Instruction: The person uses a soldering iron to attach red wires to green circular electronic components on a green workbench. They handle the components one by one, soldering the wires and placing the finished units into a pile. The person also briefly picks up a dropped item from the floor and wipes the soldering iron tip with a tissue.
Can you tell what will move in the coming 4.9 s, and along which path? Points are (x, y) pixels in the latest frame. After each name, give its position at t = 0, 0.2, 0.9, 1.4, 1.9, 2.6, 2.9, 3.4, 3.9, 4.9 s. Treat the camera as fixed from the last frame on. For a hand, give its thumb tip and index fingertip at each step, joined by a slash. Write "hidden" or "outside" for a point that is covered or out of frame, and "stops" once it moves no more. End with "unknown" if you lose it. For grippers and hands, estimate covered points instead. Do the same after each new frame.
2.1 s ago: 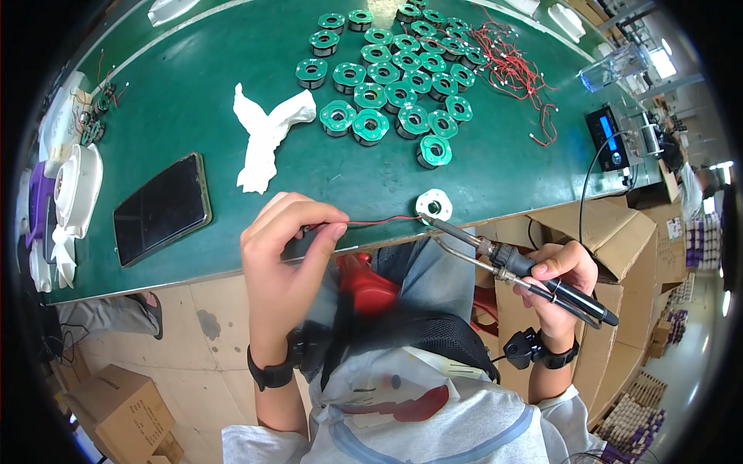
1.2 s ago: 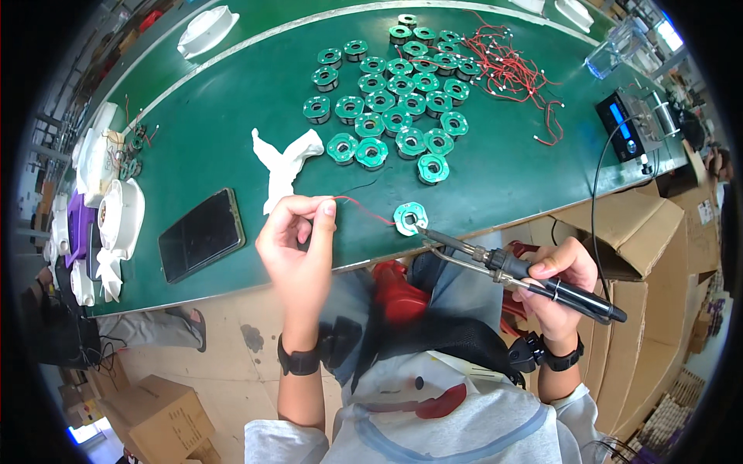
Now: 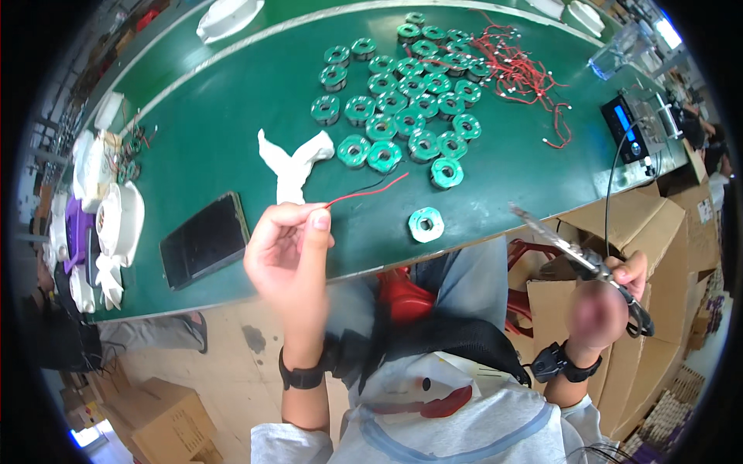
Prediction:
black-handled soldering iron: (592, 266) (620, 276) (580, 293) (586, 283) (582, 269) (575, 286) (567, 293) (586, 309) (591, 293) (493, 268)
round green coil board: hidden hidden hidden hidden hidden (134, 172) (143, 147) (423, 231) (409, 209) (401, 212)
red and black wire lead: (342, 198) (455, 160) hidden hidden hidden hidden hidden hidden hidden hidden
red and black wire lead: hidden hidden hidden hidden hidden hidden (115, 141) (384, 196) (356, 192) (339, 200)
left hand: (323, 214)/(322, 216) (425, 164)/(421, 167) (380, 291)/(382, 280) (436, 280)/(429, 231) (153, 201)/(151, 205) (121, 147)/(121, 155) (112, 132)/(115, 140) (373, 197)/(362, 200) (360, 195)/(356, 202) (348, 203)/(343, 210)
right hand: (612, 287)/(619, 277) (639, 294)/(641, 292) (595, 295)/(597, 284) (607, 286)/(608, 278) (596, 271)/(599, 262) (590, 288)/(593, 276) (588, 296)/(594, 285) (606, 312)/(608, 301) (606, 303)/(610, 290) (491, 285)/(516, 269)

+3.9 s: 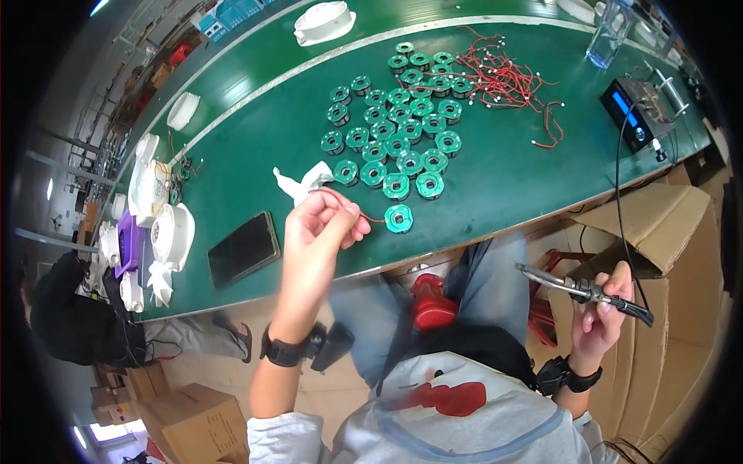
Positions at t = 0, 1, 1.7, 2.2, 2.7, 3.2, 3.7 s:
black-handled soldering iron: (586, 291) (471, 266) (465, 266) (463, 266) (601, 266) (583, 303) (571, 272)
red and black wire lead: (349, 206) (341, 213) (342, 215) (341, 214) (337, 134) hidden hidden
left hand: (352, 208)/(350, 214) (346, 215)/(345, 221) (351, 218)/(348, 222) (351, 216)/(348, 218) (370, 157)/(357, 161) (471, 102)/(389, 123) (277, 303)/(273, 309)
right hand: (601, 301)/(610, 288) (471, 282)/(490, 266) (464, 280)/(482, 265) (464, 279)/(486, 265) (600, 281)/(614, 279) (584, 308)/(598, 306) (574, 277)/(580, 267)

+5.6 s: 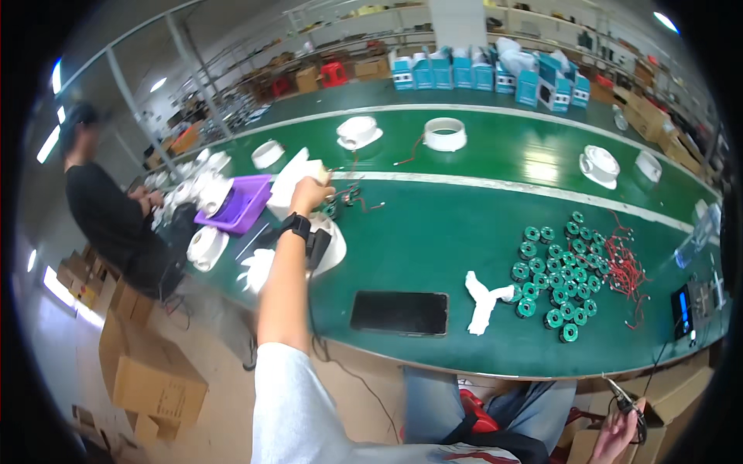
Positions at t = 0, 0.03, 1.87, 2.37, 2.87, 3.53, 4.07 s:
black-handled soldering iron: (625, 403) (624, 405) (587, 399) (569, 401) (569, 399) (566, 399) (576, 399)
left hand: (329, 192)/(320, 194) (332, 188)/(323, 191) (536, 329)/(535, 336) stops
right hand: (635, 410)/(637, 400) (635, 412)/(639, 397) (585, 407)/(600, 403) (563, 409)/(580, 405) (565, 403)/(580, 400) (562, 404)/(578, 402) (573, 408)/(589, 402)

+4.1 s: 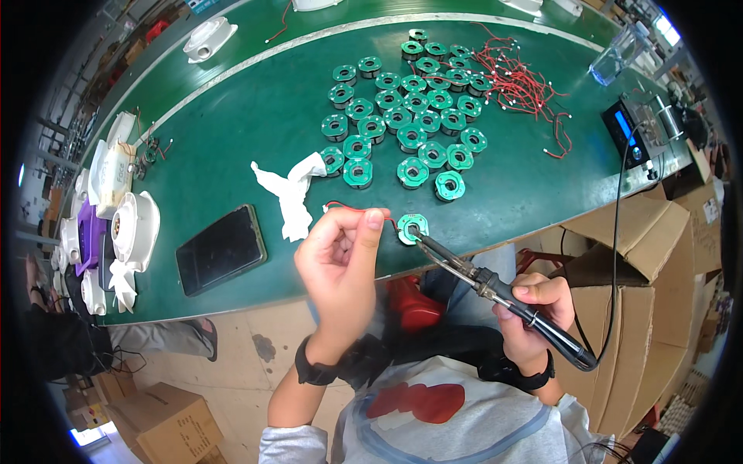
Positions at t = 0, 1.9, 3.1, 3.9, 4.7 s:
black-handled soldering iron: (499, 291) (477, 282) (481, 279) (496, 274) (485, 271)
red and black wire lead: (368, 212) hidden (354, 219) (347, 233) (343, 238)
right hand: (500, 307)/(524, 293) (472, 293)/(495, 283) (478, 287)/(500, 282) (501, 280)/(527, 271) (492, 276)/(520, 269)

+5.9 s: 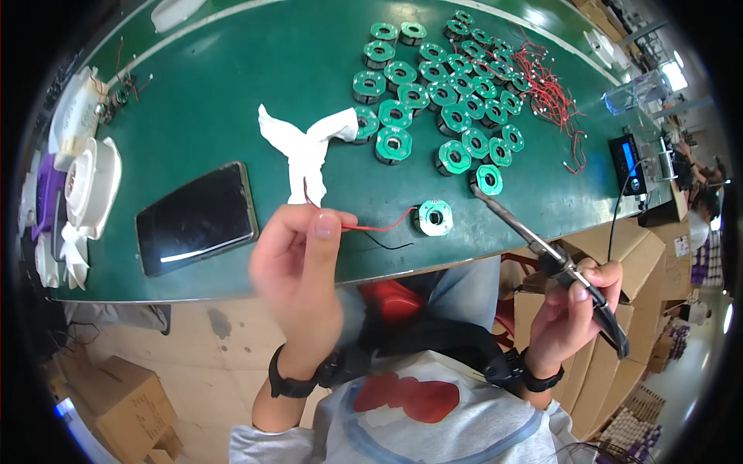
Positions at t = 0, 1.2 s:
black-handled soldering iron: (565, 269) (587, 272)
left hand: (333, 213)/(342, 230) (404, 258)/(377, 228)

